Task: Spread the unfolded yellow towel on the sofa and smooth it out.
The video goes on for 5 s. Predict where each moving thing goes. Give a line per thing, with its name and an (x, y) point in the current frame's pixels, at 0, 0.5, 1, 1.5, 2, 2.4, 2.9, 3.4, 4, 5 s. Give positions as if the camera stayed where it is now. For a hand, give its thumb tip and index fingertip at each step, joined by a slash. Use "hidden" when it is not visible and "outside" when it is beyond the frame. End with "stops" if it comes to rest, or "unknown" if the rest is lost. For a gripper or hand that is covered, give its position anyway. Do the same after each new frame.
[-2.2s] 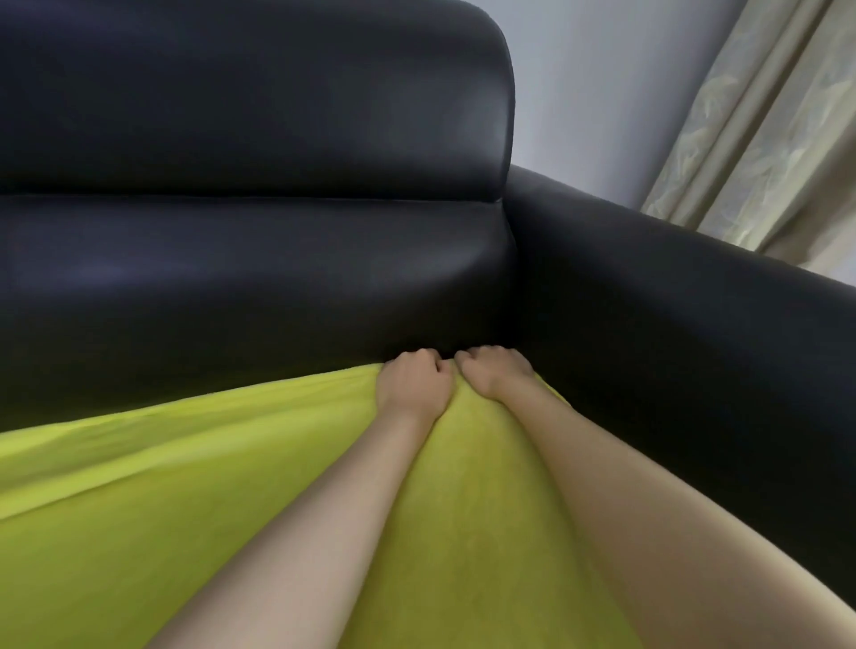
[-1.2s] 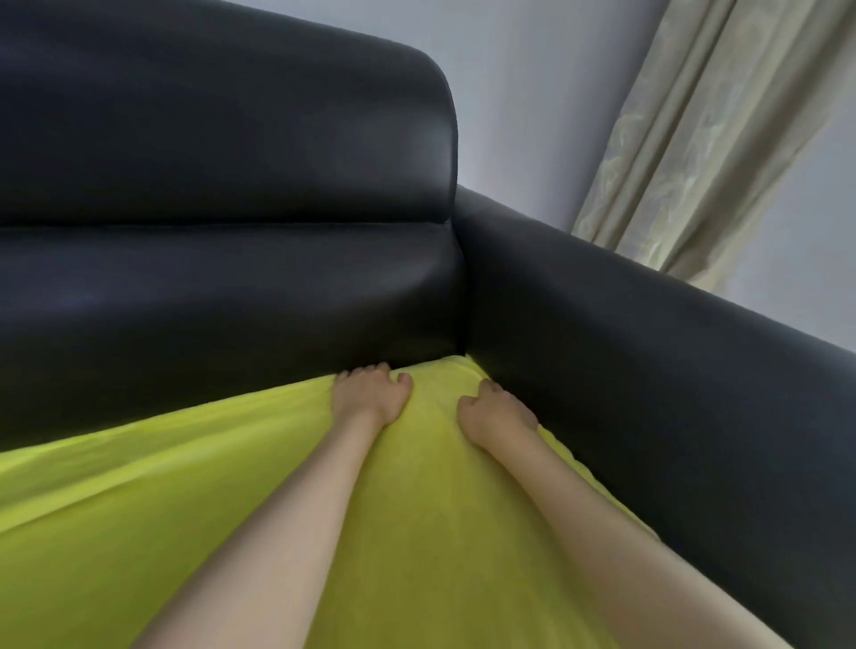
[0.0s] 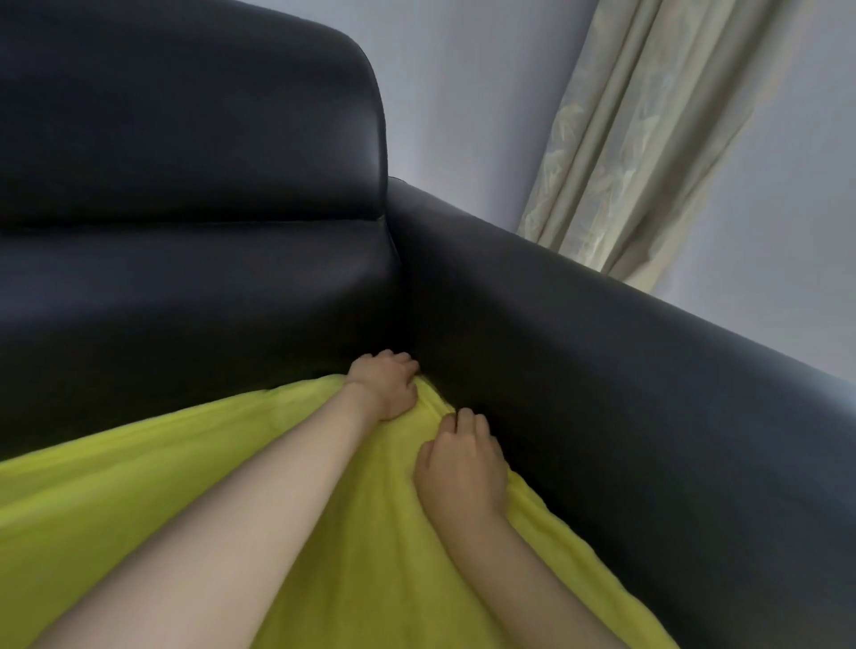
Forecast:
yellow towel: (134, 488) (143, 513) (126, 512) (109, 553) (80, 606) (74, 634) (96, 640) (115, 591) outside outside
left hand: (412, 379)/(416, 358) (417, 381)/(417, 361) (431, 396)/(441, 383) (437, 397)/(436, 386) (497, 481)/(520, 459) (498, 483)/(522, 456) (498, 482)/(515, 454) (506, 468)/(512, 443) (510, 489)/(529, 454) (604, 613)/(639, 564)
right hand: (437, 431)/(447, 413) (434, 431)/(458, 433) (436, 440)/(463, 411) (460, 468)/(469, 439) (503, 513)/(513, 490) (512, 532)/(537, 482) (501, 521)/(527, 503) (524, 520)/(530, 500) (570, 580)/(565, 513) outside/(665, 613)

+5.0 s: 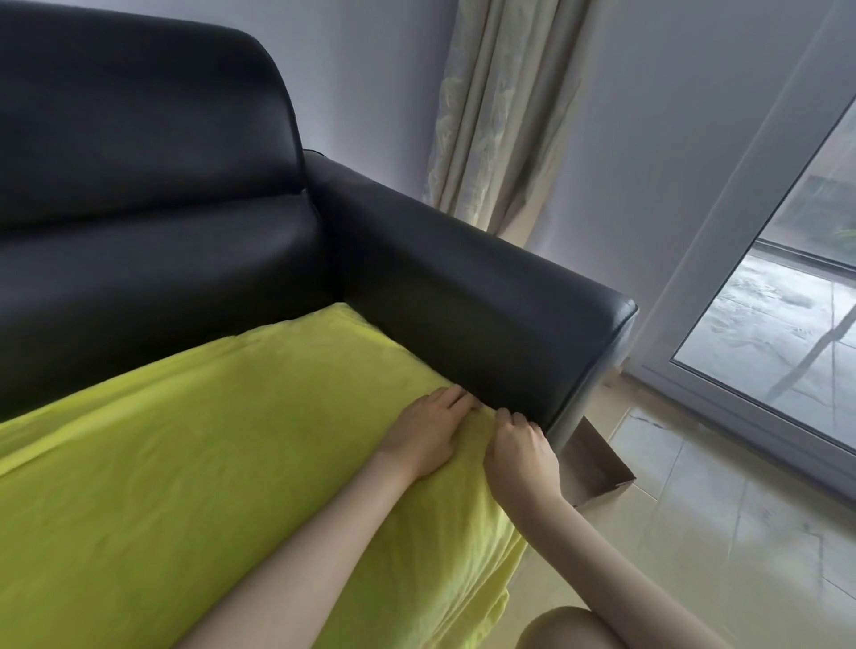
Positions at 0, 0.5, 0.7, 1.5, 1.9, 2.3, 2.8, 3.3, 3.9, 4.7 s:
yellow towel: (167, 508) (166, 516) (163, 523) (155, 514) (143, 525) (154, 520) (153, 508) (178, 465) (169, 405) (220, 489)
left hand: (465, 418)/(485, 392) (460, 428)/(484, 404) (469, 436)/(504, 413) (483, 419)/(493, 400) (480, 413)/(490, 401) (465, 413)/(475, 389) (407, 362)/(427, 364) (405, 361)/(407, 342) (367, 326)/(371, 313) (236, 355)/(242, 341)
right hand: (506, 431)/(498, 413) (535, 474)/(519, 435) (552, 507)/(534, 463) (491, 454)/(499, 423) (488, 446)/(493, 403) (503, 445)/(499, 431) (484, 438)/(474, 435) (421, 385)/(429, 367) (377, 357)/(380, 333) (368, 358)/(383, 336)

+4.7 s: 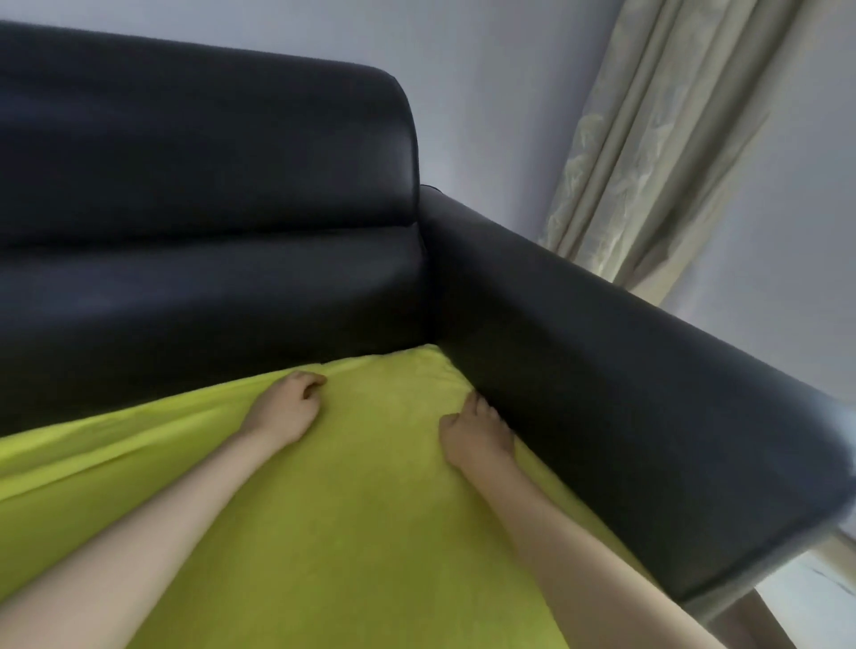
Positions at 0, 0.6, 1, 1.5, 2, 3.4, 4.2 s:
yellow towel: (267, 535) (237, 527) (259, 504) (251, 510) (146, 566) (107, 596) (46, 634)
left hand: (316, 387)/(325, 372) (305, 385)/(295, 363) (306, 373)/(293, 367) (290, 377)/(290, 363) (189, 413)/(200, 387) (165, 408)/(174, 396) (61, 428)/(79, 413)
right hand: (452, 418)/(473, 393) (341, 375)/(343, 358) (338, 370)/(344, 355) (333, 375)/(343, 355) (331, 376)/(342, 361) (259, 388)/(274, 373) (259, 388)/(274, 371)

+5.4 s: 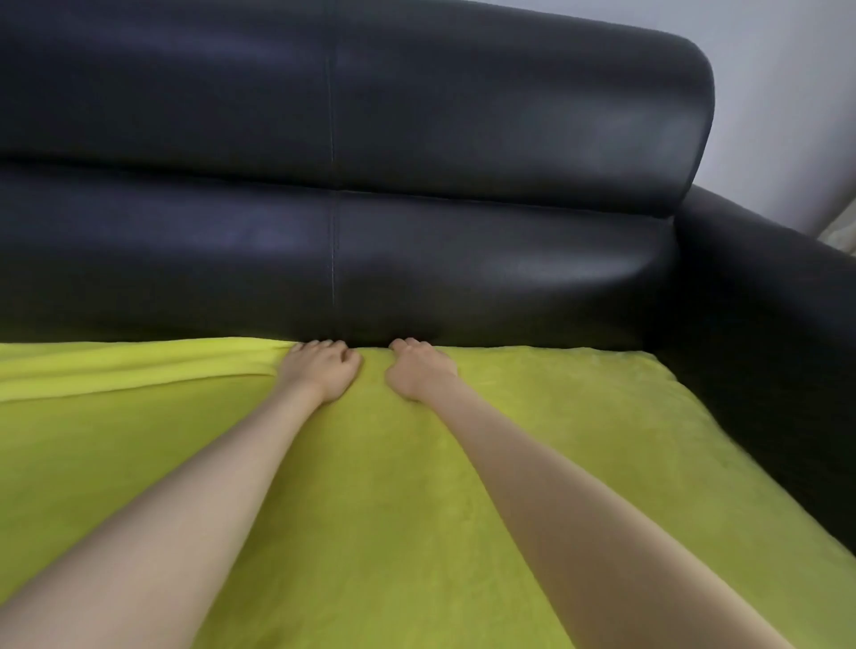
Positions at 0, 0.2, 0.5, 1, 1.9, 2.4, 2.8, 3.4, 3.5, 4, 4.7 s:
yellow towel: (314, 502) (318, 500) (315, 495) (313, 508) (255, 523) (235, 531) (237, 521) (190, 540) (192, 543) (205, 528) (211, 523)
left hand: (352, 348)/(344, 348) (354, 347)/(345, 359) (354, 343)/(346, 354) (353, 343)/(345, 350) (293, 358)/(294, 340) (290, 351)/(289, 343) (275, 345)/(291, 364) (213, 354)/(219, 339) (220, 354)/(225, 340) (230, 345)/(230, 347) (220, 351)/(247, 336)
right hand: (399, 363)/(395, 343) (394, 355)/(396, 342) (464, 347)/(446, 344) (475, 349)/(472, 341) (474, 360)/(476, 346) (312, 361)/(323, 343) stops

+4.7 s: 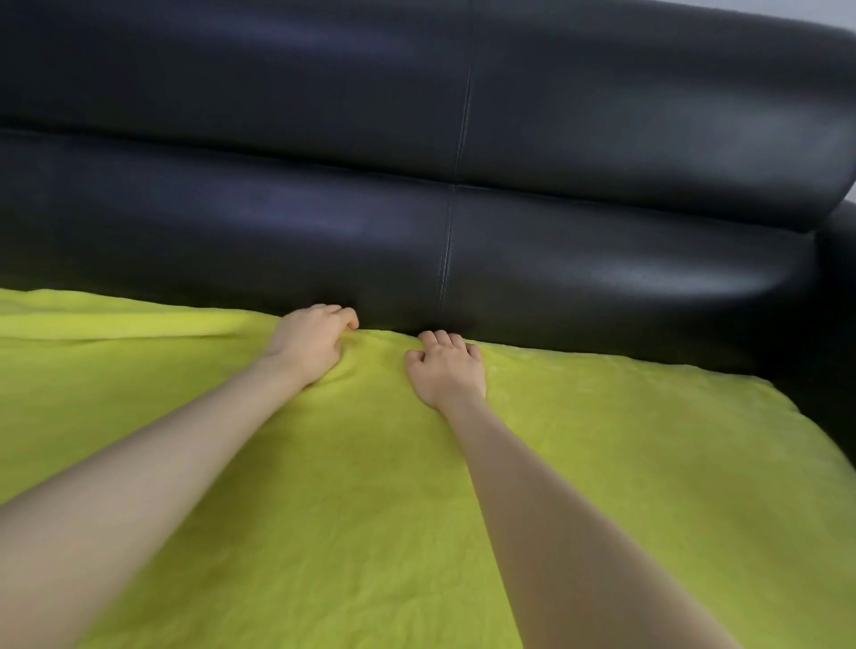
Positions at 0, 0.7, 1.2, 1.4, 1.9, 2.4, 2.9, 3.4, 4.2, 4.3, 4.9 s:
yellow towel: (321, 488) (325, 489) (337, 496) (329, 495) (346, 496) (302, 467) (292, 504) (244, 596) stops
left hand: (333, 330)/(355, 318) (384, 336)/(397, 323) (399, 339)/(396, 328) (399, 343)/(395, 329) (401, 344)/(398, 333) (485, 383)/(474, 344) (499, 382)/(475, 345) (419, 408)/(387, 342) (134, 217)/(155, 156) (145, 227)/(163, 172) (128, 279)/(158, 246)
right hand: (417, 348)/(423, 332) (417, 348)/(423, 331) (417, 346)/(422, 332) (418, 349)/(425, 332) (521, 385)/(527, 360) (522, 384)/(530, 357) (524, 386)/(533, 356) (550, 416)/(549, 365) (301, 295)/(299, 257) (301, 298)/(303, 264) (234, 287)/(252, 280)

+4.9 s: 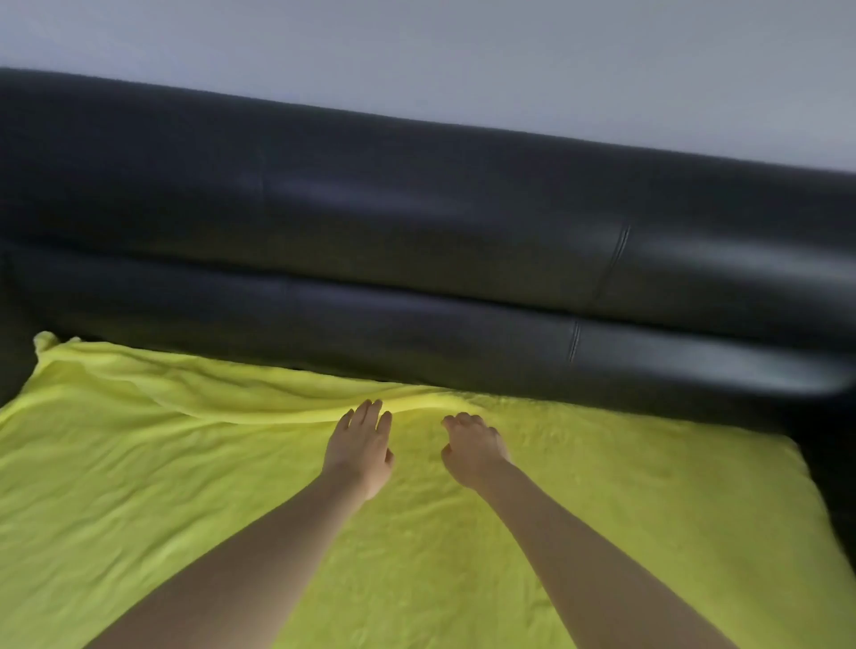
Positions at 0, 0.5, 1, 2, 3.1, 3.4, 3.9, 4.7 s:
yellow towel: (388, 535) (388, 535) (384, 463) (403, 450) (393, 438) (395, 443) (400, 446) (401, 451)
left hand: (391, 440)/(389, 399) (364, 416)/(365, 387) (370, 422)/(377, 403) (380, 412)/(382, 385) (376, 376)/(377, 371) (378, 387)/(380, 379) (386, 380)/(384, 374) (390, 392)/(391, 386)
right hand: (449, 441)/(445, 416) (391, 410)/(397, 385) (391, 423)/(396, 408) (390, 415)/(406, 397) (388, 381)/(405, 369) (392, 382)/(410, 376) (394, 389)/(400, 383) (425, 408)/(428, 389)

